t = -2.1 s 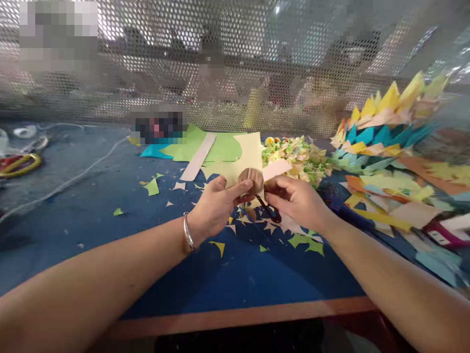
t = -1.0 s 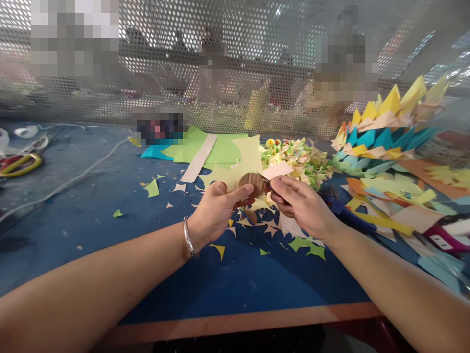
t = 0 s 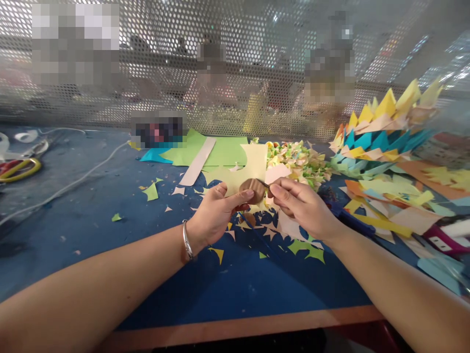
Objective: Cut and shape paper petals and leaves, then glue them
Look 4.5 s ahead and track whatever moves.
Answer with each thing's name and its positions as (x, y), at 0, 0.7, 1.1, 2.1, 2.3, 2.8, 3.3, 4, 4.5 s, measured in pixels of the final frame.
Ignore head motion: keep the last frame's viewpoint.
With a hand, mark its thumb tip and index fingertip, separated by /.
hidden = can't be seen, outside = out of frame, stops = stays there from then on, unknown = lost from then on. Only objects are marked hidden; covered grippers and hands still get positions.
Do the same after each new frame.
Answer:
pale yellow paper sheet: (246, 169) (249, 166) (250, 166) (253, 169) (254, 169) (254, 171) (253, 167) (255, 168) (258, 168)
left hand: (261, 191)/(240, 195) (259, 191)/(253, 191) (260, 192)/(251, 190) (255, 192)/(246, 201) (255, 192)/(248, 199) (256, 192)/(252, 191) (257, 190)/(239, 177) (257, 191)/(252, 186) (257, 193)/(255, 190)

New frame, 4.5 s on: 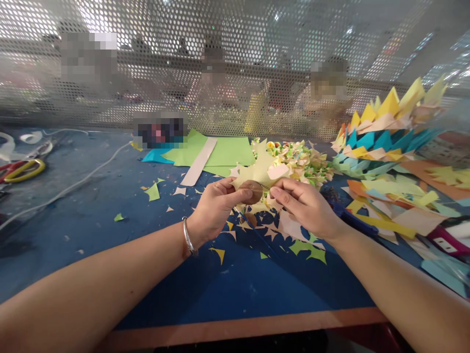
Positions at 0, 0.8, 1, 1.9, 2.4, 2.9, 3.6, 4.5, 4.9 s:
pale yellow paper sheet: (259, 169) (262, 173) (263, 173) (266, 178) (267, 182) (260, 179) (267, 184) stops
dark red-handled scissors: (269, 190) (271, 191) (271, 191) (271, 194) (270, 194) (269, 190) (278, 194) (272, 197) (272, 199)
left hand: (258, 193)/(256, 190) (258, 194)/(256, 195) (258, 194)/(255, 196) (258, 198)/(251, 200) (259, 202)/(259, 201) (254, 197)/(253, 194) (268, 201)/(260, 201) (266, 197)/(259, 201) (270, 202)/(268, 207)
right hand: (270, 190)/(280, 203) (271, 191)/(281, 204) (271, 192)/(282, 204) (272, 194)/(283, 206) (271, 196)/(280, 206) (269, 196)/(273, 201) (263, 200)/(264, 199) (272, 190)/(280, 208) (272, 191)/(279, 209)

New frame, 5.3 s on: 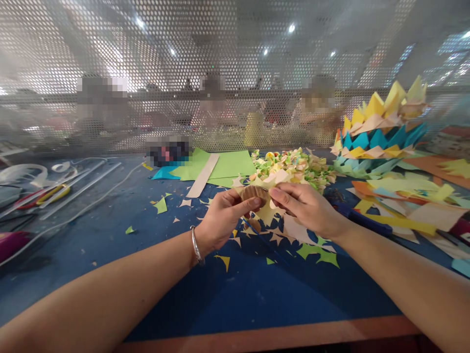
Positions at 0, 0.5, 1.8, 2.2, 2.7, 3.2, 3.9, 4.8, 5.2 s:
pale yellow paper sheet: (266, 193) (265, 204) (260, 206) (264, 214) (271, 215) (275, 220) (280, 224) (282, 226) (283, 227)
dark red-handled scissors: (272, 199) (274, 199) (282, 189) (281, 189) (273, 190) (273, 198) stops
left hand: (265, 202)/(265, 204) (263, 202)/(263, 205) (260, 196)/(249, 197) (265, 197)/(259, 206) (263, 198)/(265, 200) (265, 201)/(267, 204) stops
right hand: (269, 190)/(283, 209) (269, 192)/(285, 209) (269, 198)/(272, 198) (265, 202)/(268, 201) (274, 189)/(277, 206) (271, 193)/(285, 211) (271, 193)/(290, 212) (271, 196)/(294, 210) (272, 197)/(294, 211)

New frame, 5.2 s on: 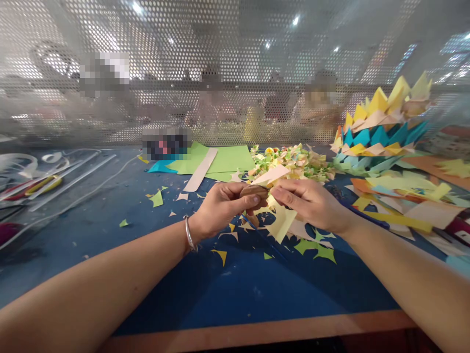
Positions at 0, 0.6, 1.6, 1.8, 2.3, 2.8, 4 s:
large brown cardboard disc: (254, 193) (253, 193) (253, 195) (254, 195) (253, 195) (253, 197) (248, 257)
dark red-handled scissors: (272, 193) (271, 192) (270, 193) (270, 193) (269, 194) (268, 194) (277, 206)
short pale pink paper strip: (272, 176) (272, 176) (272, 176) (272, 176) (272, 176) (272, 176) (258, 187)
left hand: (262, 202)/(268, 197) (261, 201)/(264, 198) (264, 204)/(266, 202) (263, 205)/(266, 204) (263, 203)/(269, 199) (263, 206)/(267, 206) (273, 223)/(265, 224)
right hand: (271, 191)/(293, 206) (269, 192)/(294, 206) (268, 194)/(290, 207) (268, 193)/(291, 207) (267, 193)/(290, 206) (266, 193)/(290, 205) (269, 182)/(272, 199)

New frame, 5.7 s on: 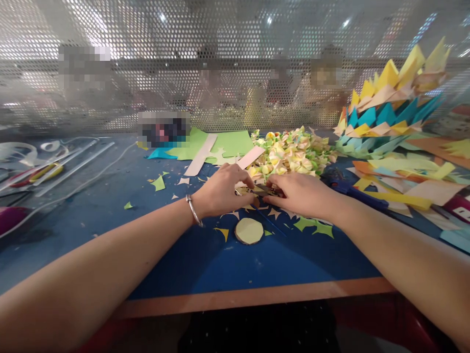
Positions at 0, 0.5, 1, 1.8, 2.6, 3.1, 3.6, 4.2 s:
pale yellow paper circle: (249, 230) (234, 231) (220, 231) stops
dark red-handled scissors: (269, 190) (269, 192) (279, 205) stops
small brown cardboard disc: (254, 202) (249, 193) (260, 179) (269, 167) (281, 172) (289, 180) hidden hidden
left hand: (253, 195)/(252, 191) (251, 207)/(253, 204) (260, 181)/(257, 174) (230, 185)/(230, 172) (225, 179)/(229, 167) (244, 177)/(246, 171) (285, 237)/(296, 225) (289, 246)/(298, 226)
right hand: (266, 198)/(273, 193) (265, 200)/(271, 196) (262, 185)/(262, 186) (274, 170)/(278, 173) (283, 173)/(288, 175) (290, 192)/(302, 193) (292, 195)/(304, 197) (300, 196)/(310, 199)

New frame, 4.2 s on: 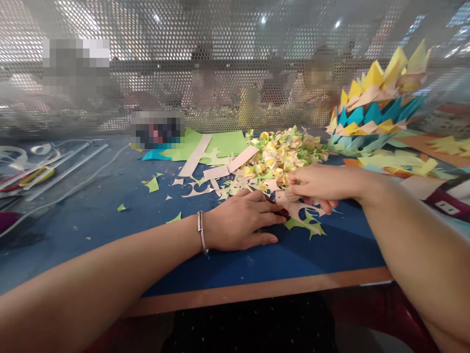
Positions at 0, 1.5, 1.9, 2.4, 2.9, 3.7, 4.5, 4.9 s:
dark red-handled scissors: (282, 212) (282, 212) (282, 212) (282, 212) (282, 212) (259, 196) (263, 173) (264, 157)
small brown cardboard disc: hidden (266, 173) (263, 167) (258, 174) (257, 177) (241, 173) (245, 171) (247, 170)
pale pink paper scrap: (291, 204) (262, 191) (251, 179) (248, 176) (251, 172) (241, 165) stops
left hand: (279, 243)/(288, 223) (258, 190)/(255, 192) (249, 178)/(247, 176) (249, 179)/(258, 176) (256, 180)/(261, 175) (243, 173)/(245, 172) (244, 171)/(249, 168) (246, 171)/(249, 169)
right hand: (291, 194)/(300, 197) (269, 174)/(275, 175) (265, 164)/(270, 169) (260, 173)/(263, 173) (257, 176)/(259, 171) (260, 205)/(272, 203) (262, 181)/(270, 181) (257, 167)/(265, 161)

